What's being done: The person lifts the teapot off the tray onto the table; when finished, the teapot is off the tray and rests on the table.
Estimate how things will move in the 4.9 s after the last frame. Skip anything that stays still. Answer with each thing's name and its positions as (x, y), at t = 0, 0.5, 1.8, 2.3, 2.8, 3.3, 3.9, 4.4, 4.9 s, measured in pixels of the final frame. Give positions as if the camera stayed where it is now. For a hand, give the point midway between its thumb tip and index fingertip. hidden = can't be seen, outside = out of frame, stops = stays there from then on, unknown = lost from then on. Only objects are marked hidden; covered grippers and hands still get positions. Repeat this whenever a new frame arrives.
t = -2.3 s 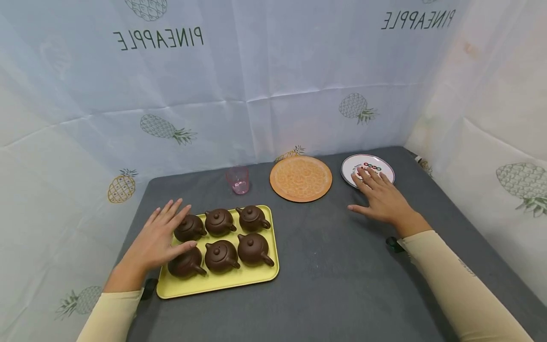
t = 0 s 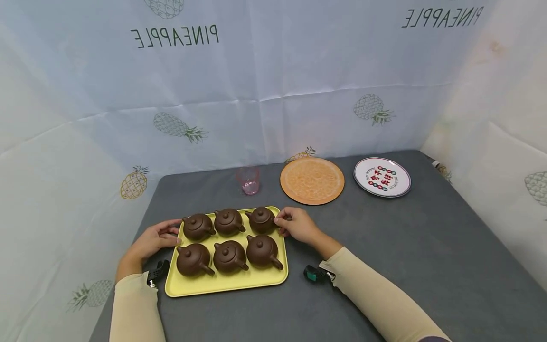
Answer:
brown clay teapot: (262, 220) (265, 219) (303, 220) stops
right hand: (274, 223) (278, 223) (319, 224) (318, 224) (316, 221) (284, 247) (275, 265) (279, 263) (288, 254)

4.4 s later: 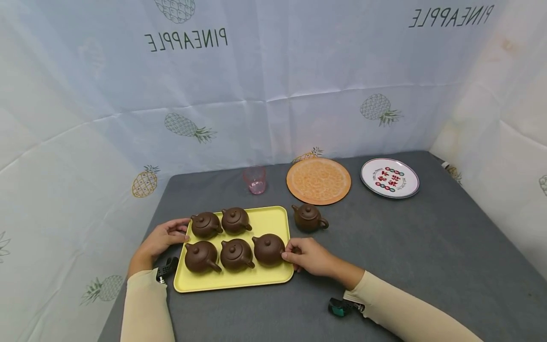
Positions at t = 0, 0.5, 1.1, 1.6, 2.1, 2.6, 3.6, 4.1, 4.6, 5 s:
round brown clay teapot: (269, 249) (274, 244) (310, 203) (332, 196) (334, 205) (338, 212) stops
right hand: (284, 261) (293, 252) (329, 212) (351, 205) (352, 212) (356, 218) (354, 209) (308, 215) (263, 225) (245, 227)

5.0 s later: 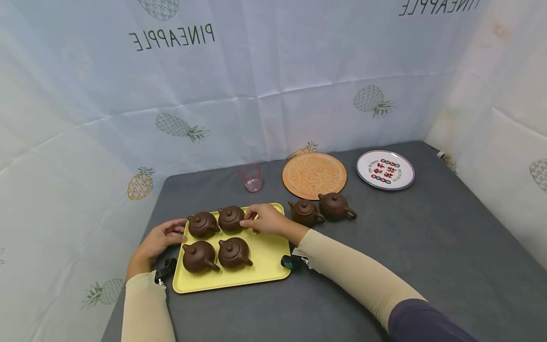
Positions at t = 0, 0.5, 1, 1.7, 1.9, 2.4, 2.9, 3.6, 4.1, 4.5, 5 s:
brown clay teapot: (232, 219) (231, 219) (230, 220) (237, 215) (244, 210) (272, 195) (310, 184) (350, 185) (363, 194) (362, 199) (361, 200)
right hand: (242, 225) (239, 225) (240, 224) (248, 218) (256, 213) (289, 197) (331, 187) (374, 191) (387, 199) (385, 204) (384, 206)

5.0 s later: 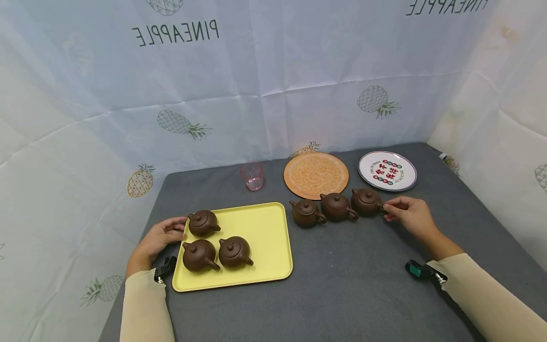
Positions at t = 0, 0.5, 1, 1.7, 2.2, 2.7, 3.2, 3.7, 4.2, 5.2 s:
brown clay teapot: (234, 252) (234, 252) (234, 252) (234, 252) (234, 252) (233, 252) (233, 254) (234, 254) (238, 248) (286, 238)
right hand: (387, 208) (387, 205) (348, 201) (275, 243) (248, 261) (244, 262) (245, 259) (248, 258) (254, 253) (305, 243)

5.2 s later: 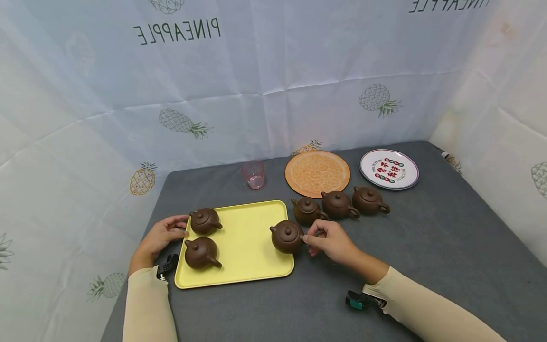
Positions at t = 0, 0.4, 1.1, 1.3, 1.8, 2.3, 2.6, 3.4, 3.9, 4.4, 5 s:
brown clay teapot: (287, 237) (302, 239) (308, 245) stops
right hand: (306, 241) (320, 247) (325, 253) (326, 253) (328, 253) (329, 251) (323, 237) (243, 246) (216, 229) (210, 226) (211, 225)

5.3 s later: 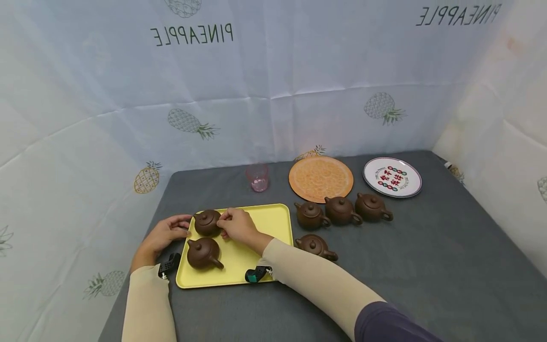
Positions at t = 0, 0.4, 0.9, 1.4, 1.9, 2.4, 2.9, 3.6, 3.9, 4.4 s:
brown clay teapot: (208, 223) (210, 220) (235, 214) (262, 212) (295, 214) (324, 222) (340, 233) (345, 242) stops
right hand: (215, 224) (220, 223) (247, 218) (278, 214) (314, 217) (347, 227) (363, 237) (368, 248) (368, 250) (367, 252)

